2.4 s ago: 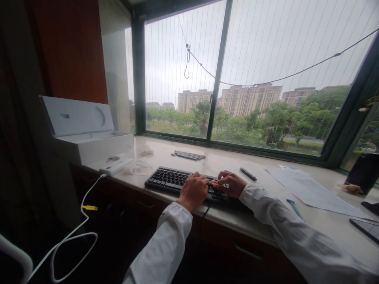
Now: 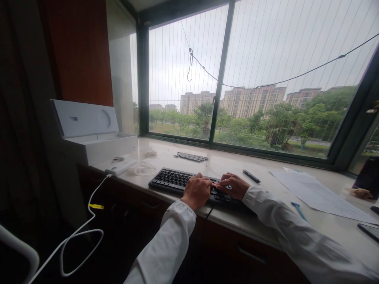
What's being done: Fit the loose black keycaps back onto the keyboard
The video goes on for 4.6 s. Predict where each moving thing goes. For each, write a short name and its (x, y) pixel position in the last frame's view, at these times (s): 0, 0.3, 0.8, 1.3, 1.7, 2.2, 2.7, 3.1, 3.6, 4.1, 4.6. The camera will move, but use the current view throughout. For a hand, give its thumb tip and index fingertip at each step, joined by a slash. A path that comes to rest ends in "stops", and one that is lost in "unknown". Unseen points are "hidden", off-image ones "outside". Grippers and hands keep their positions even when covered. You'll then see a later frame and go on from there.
left hand: (210, 185)/(215, 187) (208, 184)/(216, 186) (208, 186)/(217, 185) (208, 186)/(217, 185) (209, 186)/(217, 185) (208, 186)/(216, 186) (206, 184)/(213, 179) (206, 185)/(213, 181) (208, 186)/(217, 186) stops
right hand: (218, 187)/(218, 191) (218, 187)/(219, 191) (217, 186)/(221, 191) (217, 186)/(220, 190) (217, 186)/(220, 190) (217, 186)/(221, 191) (216, 185)/(215, 185) (215, 185)/(213, 186) (215, 186)/(213, 181) (214, 186)/(212, 185) (215, 186)/(213, 184)

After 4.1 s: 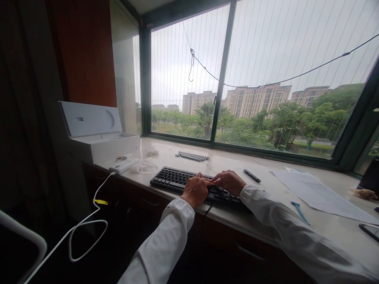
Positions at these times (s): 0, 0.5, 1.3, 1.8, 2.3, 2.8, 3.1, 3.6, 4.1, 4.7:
right hand: (214, 184)/(212, 183) (214, 184)/(213, 183) (214, 184)/(212, 180) (215, 184)/(213, 180) (215, 185)/(214, 182) (215, 184)/(214, 182) (214, 184)/(220, 182) (215, 183)/(222, 183) (214, 183)/(220, 184) (215, 183)/(219, 184)

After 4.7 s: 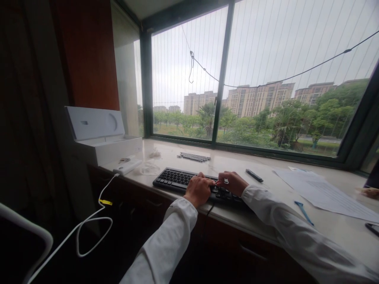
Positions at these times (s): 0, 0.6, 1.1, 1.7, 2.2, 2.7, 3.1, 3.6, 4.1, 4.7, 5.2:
left hand: (209, 184)/(219, 184) (208, 184)/(215, 182) (209, 184)/(215, 182) (209, 184)/(214, 182) (208, 184)/(211, 183) (208, 184)/(210, 184) stops
right hand: (217, 183)/(221, 185) (217, 183)/(217, 183) (219, 186)/(214, 186) (216, 184)/(215, 184) (217, 183)/(210, 184) (217, 183)/(211, 186) (217, 183)/(212, 185) (218, 184)/(212, 185) (218, 184)/(212, 184) stops

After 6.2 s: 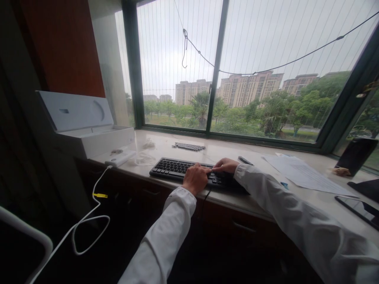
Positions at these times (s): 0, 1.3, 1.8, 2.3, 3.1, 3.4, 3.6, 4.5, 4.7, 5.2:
black keycap: hidden (204, 147) (204, 147) (205, 148) (210, 156) (209, 164) stops
left hand: (206, 173)/(213, 171) (203, 171)/(207, 167) (203, 170)/(206, 169) (202, 170)/(205, 171) (207, 170)/(206, 166) (208, 171)/(207, 163) (209, 171)/(210, 161) (209, 171)/(211, 165) stops
right hand: (211, 171)/(213, 171) (215, 155)/(215, 155) (206, 149)/(209, 148) (204, 148)/(206, 148) (213, 159)/(214, 158) (213, 166)/(213, 164) (213, 168)/(212, 166) stops

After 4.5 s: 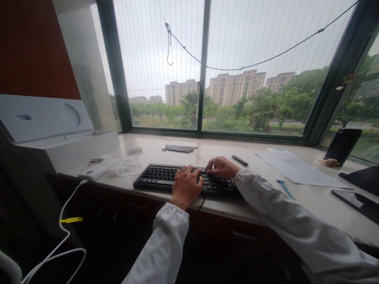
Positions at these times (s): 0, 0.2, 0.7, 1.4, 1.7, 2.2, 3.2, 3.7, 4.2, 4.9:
right hand: (208, 173)/(206, 171) (208, 173)/(206, 172) (206, 171)/(207, 173) (206, 171)/(206, 173) (205, 170)/(204, 172) (206, 172)/(202, 170) (205, 172)/(204, 174) (209, 173)/(205, 177) stops

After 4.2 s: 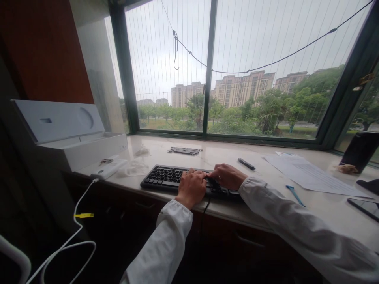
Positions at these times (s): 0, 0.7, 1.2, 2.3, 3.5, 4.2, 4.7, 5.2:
black keycap: hidden hidden hidden (200, 150) (200, 150) (203, 149) (210, 166) (210, 171)
left hand: (205, 179)/(209, 176) (205, 180)/(209, 177) (204, 179)/(205, 170) (204, 179)/(204, 170) (201, 178)/(203, 176) (201, 178)/(202, 179) (200, 177)/(203, 176) (200, 177)/(203, 174)
right hand: (217, 178)/(211, 180) (216, 177)/(211, 182) (217, 174)/(208, 174) (219, 174)/(209, 177) (205, 152)/(205, 150) (202, 149)/(203, 150) (210, 168)/(210, 168) (210, 172)/(210, 172)

